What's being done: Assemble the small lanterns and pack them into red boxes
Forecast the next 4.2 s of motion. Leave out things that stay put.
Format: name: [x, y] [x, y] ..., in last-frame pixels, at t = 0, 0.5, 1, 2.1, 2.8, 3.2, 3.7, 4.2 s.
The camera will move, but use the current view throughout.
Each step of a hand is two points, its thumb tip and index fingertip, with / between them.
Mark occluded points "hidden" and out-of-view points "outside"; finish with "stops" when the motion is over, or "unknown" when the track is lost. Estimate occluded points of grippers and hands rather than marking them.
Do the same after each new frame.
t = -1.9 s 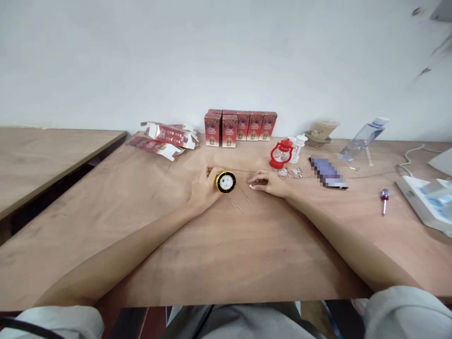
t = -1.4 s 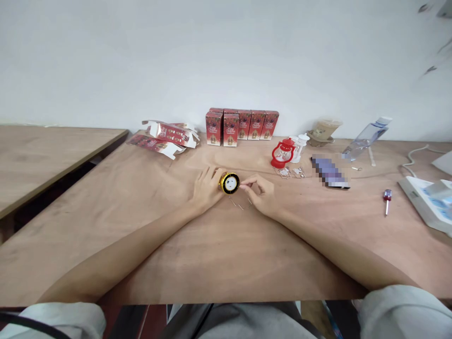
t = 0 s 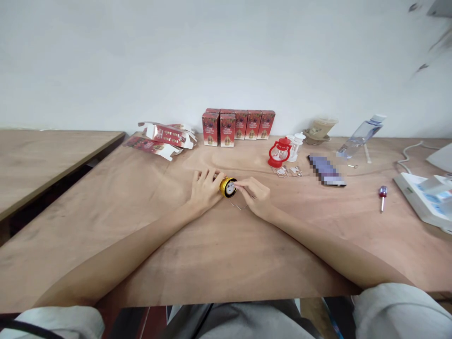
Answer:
gold lantern: [222, 185] [224, 185] [224, 185] [224, 186] [224, 190] [224, 180] [227, 167] [212, 163]
left hand: [223, 184]/[224, 178] [226, 186]/[225, 179] [228, 186]/[226, 179] [228, 187]/[226, 179] [228, 187]/[231, 183] [225, 181]/[216, 162] [234, 184]/[224, 171] [210, 172]/[203, 159]
right hand: [239, 187]/[233, 187] [238, 188]/[232, 188] [237, 194]/[227, 192] [238, 189]/[235, 192] [232, 197]/[237, 187] [234, 191]/[238, 185] [236, 191]/[229, 185] [231, 199]/[232, 202]

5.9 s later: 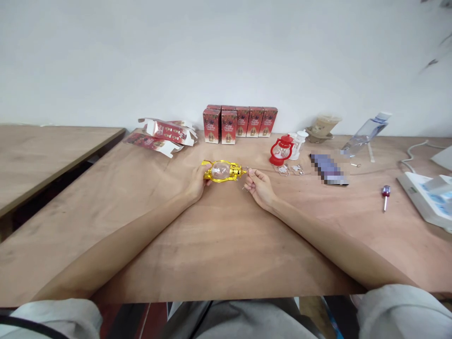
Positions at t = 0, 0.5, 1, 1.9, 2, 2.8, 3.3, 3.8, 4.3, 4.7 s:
gold lantern: [223, 171] [226, 178] [222, 174] [224, 161] [219, 160] [246, 164] [249, 162] stops
red cardboard lantern box: [153, 143] [153, 143] [153, 143] [153, 143] [153, 143] [153, 143] [148, 139] [165, 150] [209, 169] [215, 170]
right hand: [248, 169]/[249, 176] [245, 173]/[246, 178] [242, 173]/[242, 177] [212, 185]/[203, 180] [211, 200]/[196, 195] [236, 170]/[244, 159] [247, 169]/[260, 153] [234, 191]/[227, 186] [228, 191]/[222, 180] [232, 184]/[223, 181]

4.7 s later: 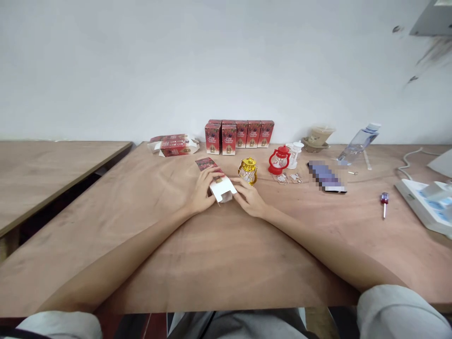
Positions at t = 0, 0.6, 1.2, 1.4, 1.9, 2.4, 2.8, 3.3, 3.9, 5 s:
left hand: [221, 190]/[223, 176] [224, 197]/[229, 179] [224, 190]/[227, 175] [225, 191]/[226, 175] [222, 187]/[226, 176] [220, 187]/[227, 180] [221, 200]/[223, 194] [220, 195]/[217, 196] [220, 191]/[223, 182] [224, 192]/[226, 180]
right hand: [232, 193]/[224, 191] [229, 192]/[225, 193] [238, 191]/[227, 188] [235, 189]/[229, 190] [233, 190]/[237, 186] [230, 198]/[223, 199] [228, 198]/[226, 196] [229, 194]/[231, 195] [230, 197]/[226, 188] [230, 191]/[231, 194]

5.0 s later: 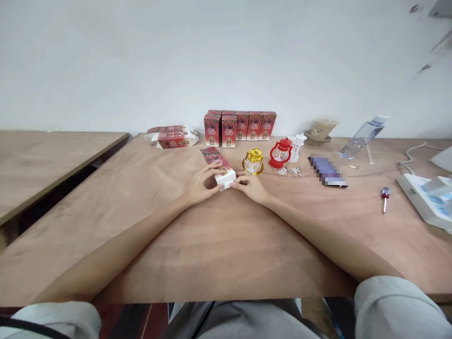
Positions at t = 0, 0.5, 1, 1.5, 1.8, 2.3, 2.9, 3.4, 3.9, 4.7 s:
left hand: [223, 185]/[225, 174] [223, 185]/[225, 174] [223, 185]/[226, 175] [226, 187]/[227, 176] [228, 185]/[227, 176] [226, 186]/[227, 176] [226, 185]/[226, 176] [225, 187]/[227, 176] [226, 186]/[227, 176] [230, 196]/[225, 172]
right hand: [229, 185]/[230, 188] [229, 187]/[230, 188] [228, 184]/[230, 187] [228, 183]/[232, 186] [227, 181]/[235, 186] [228, 184]/[228, 168] [229, 181]/[228, 168] [229, 188]/[229, 170] [226, 187]/[229, 166] [227, 184]/[237, 159]

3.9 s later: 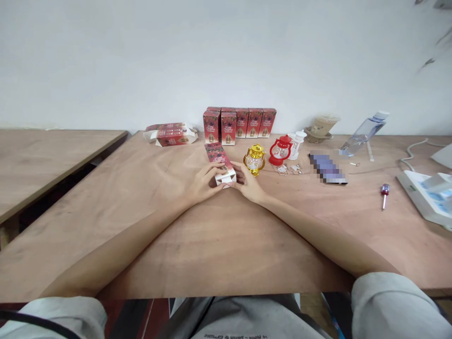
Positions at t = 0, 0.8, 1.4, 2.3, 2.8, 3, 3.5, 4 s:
gold lantern: [254, 160] [254, 160] [255, 160] [252, 128] [222, 142] [222, 142] [237, 147] [238, 156]
red cardboard lantern box: [222, 166] [223, 162] [228, 166] [235, 172] [234, 174] [234, 177] [236, 173] [235, 173]
left hand: [226, 183]/[226, 174] [229, 193]/[224, 169] [223, 180]/[222, 162] [235, 188]/[229, 168] [236, 188]/[229, 164] [236, 188]/[228, 165] [236, 190]/[229, 165] [235, 190]/[226, 158]
right hand: [226, 184]/[229, 164] [227, 181]/[237, 156] [252, 158]/[265, 146] [254, 122]/[250, 118] [216, 155]/[221, 134] [212, 155]/[221, 129] [231, 159]/[237, 128] [236, 164]/[234, 156]

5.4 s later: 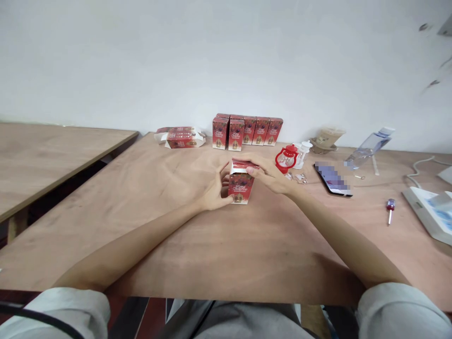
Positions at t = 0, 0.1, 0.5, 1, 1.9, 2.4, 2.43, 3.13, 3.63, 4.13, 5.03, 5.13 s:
red cardboard lantern box: [241, 184] [241, 183] [240, 183] [241, 182] [241, 183] [242, 185] [242, 185] [242, 182] [253, 148] [247, 134] stops
red lantern: [286, 159] [286, 159] [286, 159] [286, 159] [286, 159] [286, 159] [286, 159] [286, 159] [286, 159] [286, 159] [247, 169] [237, 174]
left hand: [237, 197]/[232, 162] [236, 197]/[232, 162] [235, 196]/[233, 164] [238, 197]/[233, 161] [237, 199]/[233, 163] [238, 201]/[235, 164] [238, 201]/[235, 164] [238, 197]/[234, 164] [231, 187]/[231, 170] [221, 153]/[212, 137] [246, 193]/[240, 171] [245, 187]/[239, 169]
right hand: [246, 170]/[232, 159] [246, 168]/[231, 161] [239, 187]/[229, 165] [250, 172]/[238, 165] [247, 175]/[239, 167] [250, 173]/[235, 165] [249, 173]/[235, 164] [241, 178]/[236, 165] [257, 149]/[255, 131] [249, 145]/[254, 123] [253, 155]/[243, 162] [244, 166]/[232, 169]

